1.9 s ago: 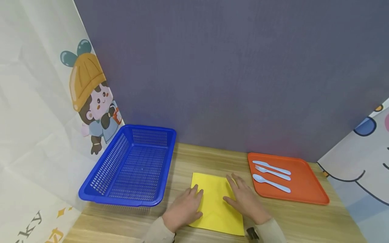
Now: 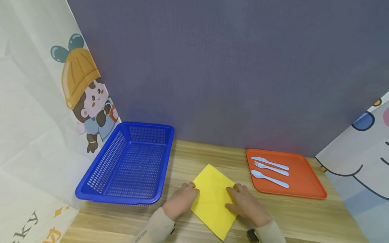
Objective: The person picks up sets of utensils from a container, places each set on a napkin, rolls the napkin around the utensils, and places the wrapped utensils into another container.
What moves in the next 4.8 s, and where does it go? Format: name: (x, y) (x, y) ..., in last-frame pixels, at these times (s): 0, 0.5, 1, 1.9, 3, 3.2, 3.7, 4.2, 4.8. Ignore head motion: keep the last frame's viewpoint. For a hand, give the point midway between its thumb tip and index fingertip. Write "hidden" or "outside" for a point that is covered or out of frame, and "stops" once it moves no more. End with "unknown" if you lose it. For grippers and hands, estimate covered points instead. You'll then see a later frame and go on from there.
yellow napkin: (215, 200) (215, 200) (215, 199) (215, 190) stops
light blue plastic spoon: (269, 179) (269, 179) (269, 179) (269, 179) (264, 176) (262, 173) (241, 170) (226, 176) (211, 178)
left hand: (193, 201) (193, 199) (192, 198) (230, 195) (258, 197) (252, 198) (218, 190) (201, 196) (199, 199)
right hand: (229, 198) (229, 199) (229, 200) (252, 186) (272, 180) (269, 178) (248, 179) (229, 182) (214, 183)

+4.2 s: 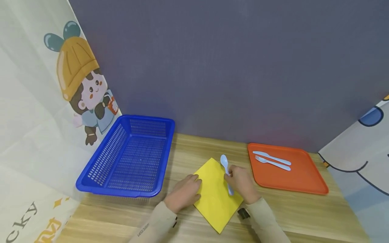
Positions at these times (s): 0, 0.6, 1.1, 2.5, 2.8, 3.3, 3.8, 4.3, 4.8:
light blue plastic spoon: (227, 171) (211, 174) (208, 173) stops
light blue plastic fork: (273, 163) (273, 163) (273, 163) (273, 163) (273, 163) (273, 163) (266, 161) (264, 159) (240, 166)
left hand: (201, 191) (199, 194) (199, 194) (211, 188) (228, 187) (257, 194) (261, 195) (250, 193) (225, 189)
right hand: (230, 177) (215, 178) (212, 178) (223, 174) (245, 171) (270, 165) (274, 166) (270, 165) (242, 170)

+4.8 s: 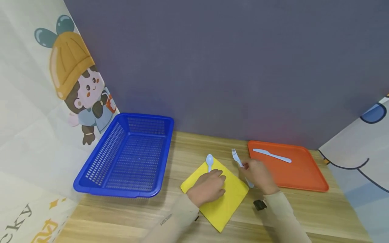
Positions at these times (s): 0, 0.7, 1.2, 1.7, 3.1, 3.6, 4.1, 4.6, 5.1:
light blue plastic fork: (241, 165) (219, 170) (216, 171) stops
light blue plastic knife: (272, 155) (272, 155) (272, 155) (272, 155) (272, 155) (272, 155) (272, 152) (271, 152) (260, 154)
left hand: (226, 188) (203, 189) (200, 193) (200, 193) (218, 183) (255, 188) (263, 190) (261, 191) (238, 187)
right hand: (243, 168) (222, 173) (219, 173) (217, 172) (230, 166) (268, 160) (278, 159) (280, 158) (269, 164)

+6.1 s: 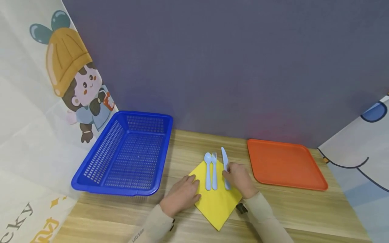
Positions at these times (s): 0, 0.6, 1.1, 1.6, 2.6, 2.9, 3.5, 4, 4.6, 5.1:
yellow napkin: (214, 192) (214, 192) (214, 192) (214, 192) (214, 192) (214, 193) (214, 193) (213, 190) (215, 187) (214, 177)
light blue plastic knife: (226, 166) (220, 169) stops
left hand: (200, 191) (199, 194) (199, 195) (198, 195) (196, 209) (195, 209) (194, 205) (198, 200) (198, 189) (196, 183)
right hand: (229, 175) (223, 177) (223, 177) (223, 177) (232, 207) (231, 209) (230, 209) (229, 200) (231, 199) (236, 189)

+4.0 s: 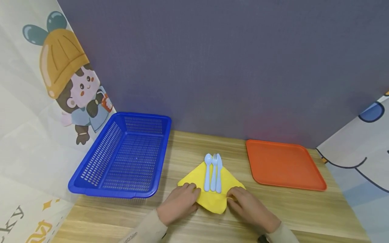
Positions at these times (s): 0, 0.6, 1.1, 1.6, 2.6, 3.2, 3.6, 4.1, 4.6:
yellow napkin: (212, 191) (214, 188) (213, 179) (214, 179) (213, 178) stops
left hand: (197, 201) (197, 190) (195, 184) (192, 180) (218, 196) stops
right hand: (229, 202) (230, 200) (235, 190) (235, 190) (224, 189) (231, 183) (231, 185) (236, 190) (231, 186)

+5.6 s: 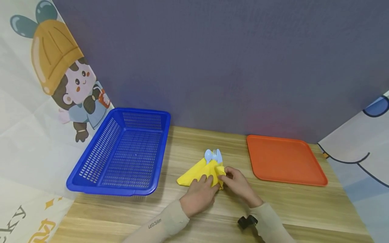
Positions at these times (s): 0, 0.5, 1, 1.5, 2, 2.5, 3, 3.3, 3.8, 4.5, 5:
left hand: (218, 195) (217, 196) (211, 195) (202, 192) (193, 185) (186, 183) (193, 176) (200, 173) (211, 176) (219, 181) (217, 181)
right hand: (222, 178) (220, 178) (215, 182) (212, 182) (207, 183) (207, 183) (207, 183) (209, 180) (211, 174) (213, 178) (218, 176)

